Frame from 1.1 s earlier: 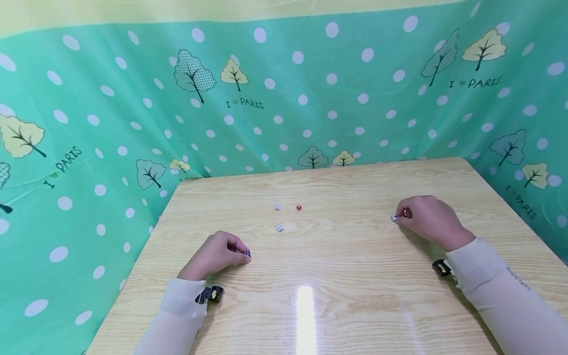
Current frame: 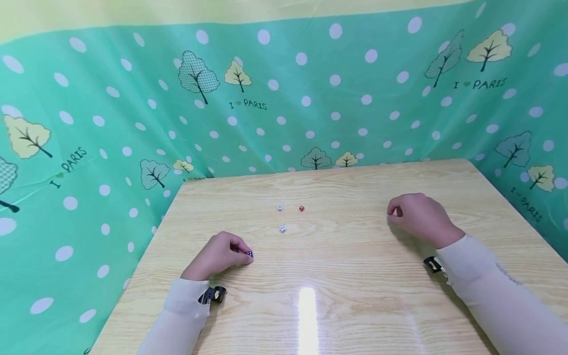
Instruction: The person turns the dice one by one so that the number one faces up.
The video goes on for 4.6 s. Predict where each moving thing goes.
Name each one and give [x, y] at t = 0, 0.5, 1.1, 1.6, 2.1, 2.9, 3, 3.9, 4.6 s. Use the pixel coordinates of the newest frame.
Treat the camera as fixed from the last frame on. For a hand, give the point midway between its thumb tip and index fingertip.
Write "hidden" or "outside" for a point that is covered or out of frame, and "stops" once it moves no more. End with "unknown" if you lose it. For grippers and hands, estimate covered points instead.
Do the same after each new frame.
red die: [302, 208] [302, 208] [302, 208] [302, 208] [301, 209] [327, 240] [333, 246] [353, 282] [354, 283]
right hand: [391, 218] [355, 222] [322, 218] [303, 214] [300, 213] [325, 246] [331, 253] [351, 287] [352, 289]

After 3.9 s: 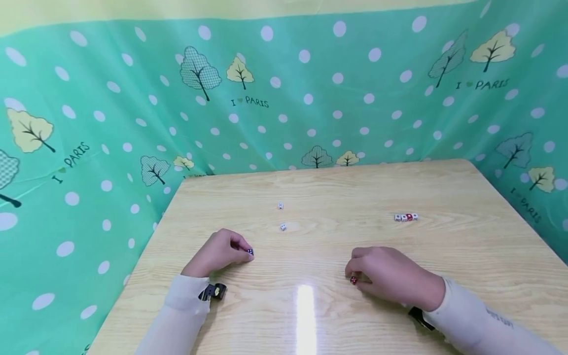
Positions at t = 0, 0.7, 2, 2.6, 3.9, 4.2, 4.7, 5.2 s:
right hand: [351, 285] [352, 287] [351, 282] [375, 267] [352, 281] [353, 280] [365, 266] [352, 285]

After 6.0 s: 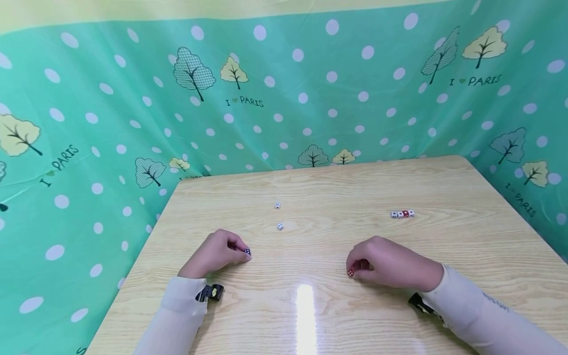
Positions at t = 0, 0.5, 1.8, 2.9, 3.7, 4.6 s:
red die: [351, 273] [352, 274] [352, 275] [353, 276] [353, 277] [357, 263]
right hand: [349, 280] [352, 276] [349, 283] [351, 281] [364, 277] [357, 268]

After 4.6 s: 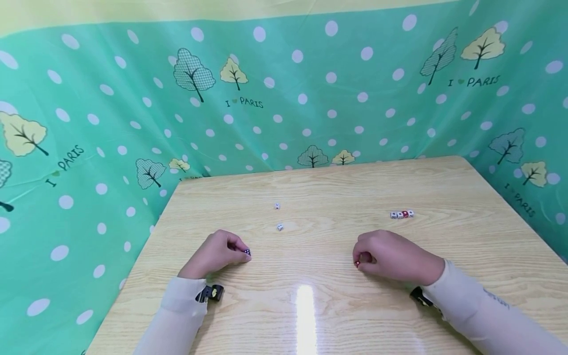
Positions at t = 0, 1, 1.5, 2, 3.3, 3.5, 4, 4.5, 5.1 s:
red die: [357, 263] [386, 217] stops
white die: [280, 227] [280, 227] [280, 227] [280, 227] [280, 227] [280, 227] [280, 228] [292, 236] [327, 265]
right hand: [357, 268] [386, 221] [389, 218] [389, 219] [307, 229] [295, 231] [277, 231] [290, 241] [326, 269]

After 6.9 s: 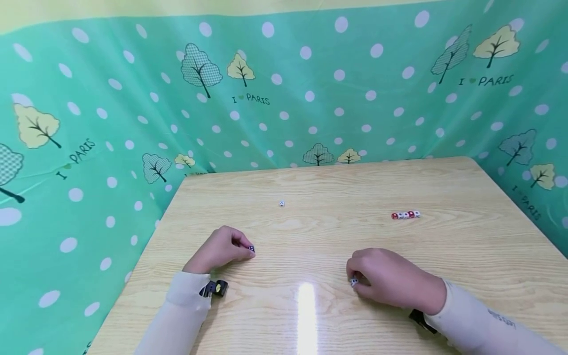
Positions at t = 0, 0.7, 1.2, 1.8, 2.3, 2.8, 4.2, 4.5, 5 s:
right hand: [353, 286] [358, 285] [362, 282] [364, 284] [353, 289] [354, 288] [365, 271] [362, 272] [356, 286]

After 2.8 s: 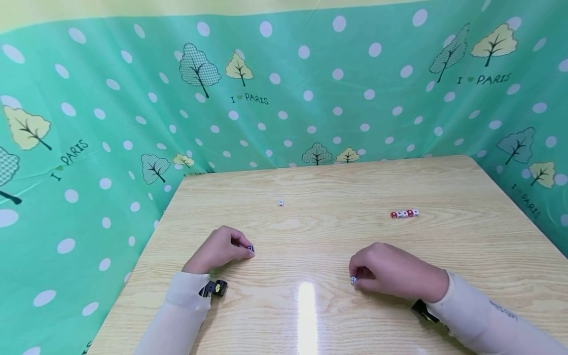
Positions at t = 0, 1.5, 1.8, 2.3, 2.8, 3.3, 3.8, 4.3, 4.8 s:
right hand: [353, 287] [364, 270] [362, 271] [355, 285] [355, 283] [353, 282] [357, 281] [364, 277] [366, 271]

